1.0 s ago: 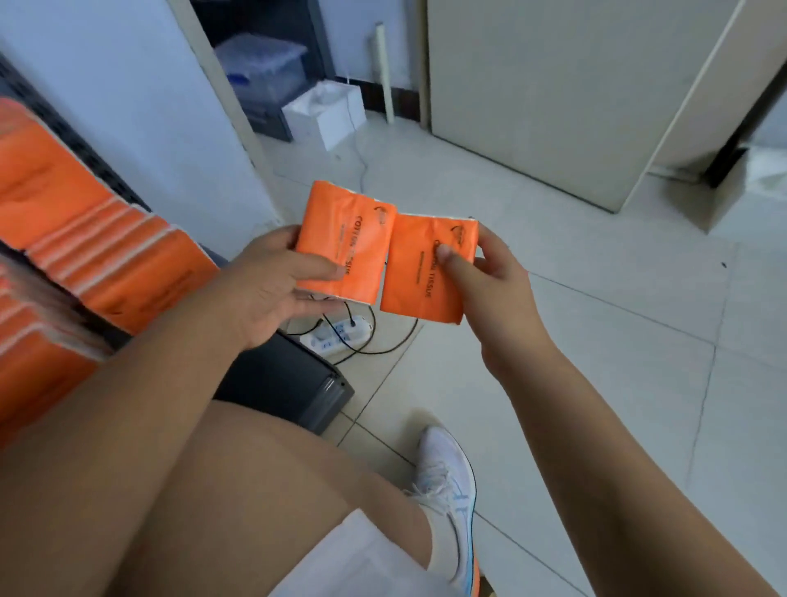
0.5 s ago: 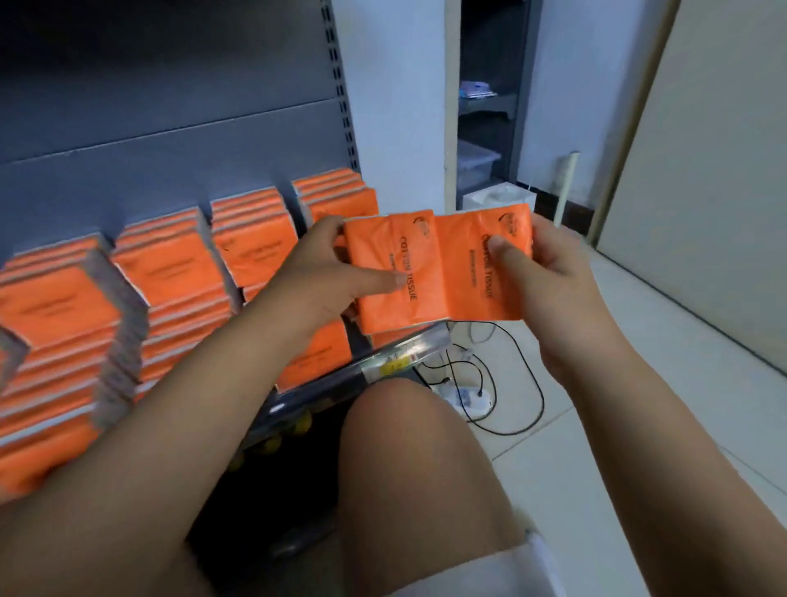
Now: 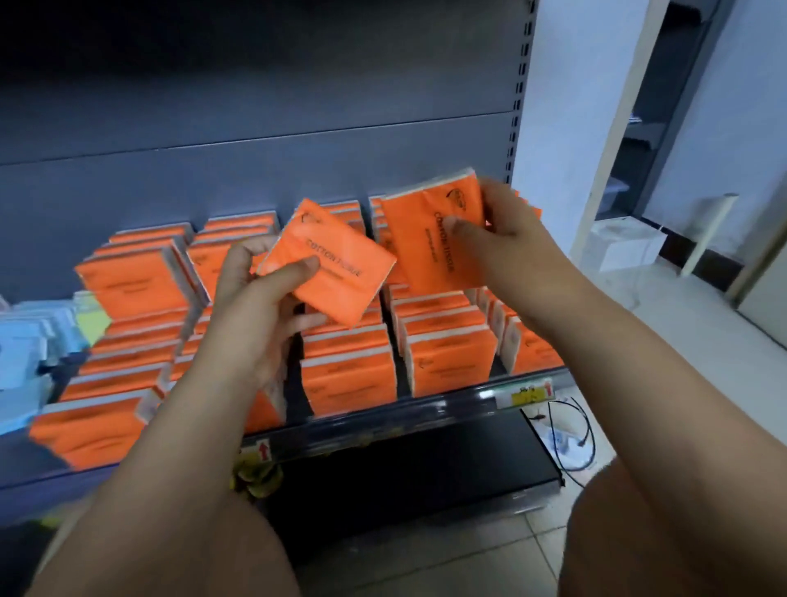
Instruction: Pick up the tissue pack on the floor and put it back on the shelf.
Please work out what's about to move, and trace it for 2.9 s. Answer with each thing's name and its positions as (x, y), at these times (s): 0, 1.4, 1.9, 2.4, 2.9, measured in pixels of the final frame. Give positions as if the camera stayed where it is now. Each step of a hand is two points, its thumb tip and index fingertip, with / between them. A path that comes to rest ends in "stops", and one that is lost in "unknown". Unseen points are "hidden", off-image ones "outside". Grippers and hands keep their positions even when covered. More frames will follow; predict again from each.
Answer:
orange cotton tissue pack: (330, 261) (191, 240) (195, 245) (196, 249) (206, 268)
orange cotton tissue pack: (434, 234) (328, 264) (316, 262) (309, 259) (309, 259)
left hand: (315, 268)/(288, 251) (183, 253)/(172, 242) (183, 259)/(171, 246) (184, 262)/(150, 237) (183, 269)/(185, 248)
right hand: (455, 220)/(447, 195) (329, 266)/(310, 239) (312, 252)/(302, 227) (244, 275)/(232, 247) (230, 295)/(214, 262)

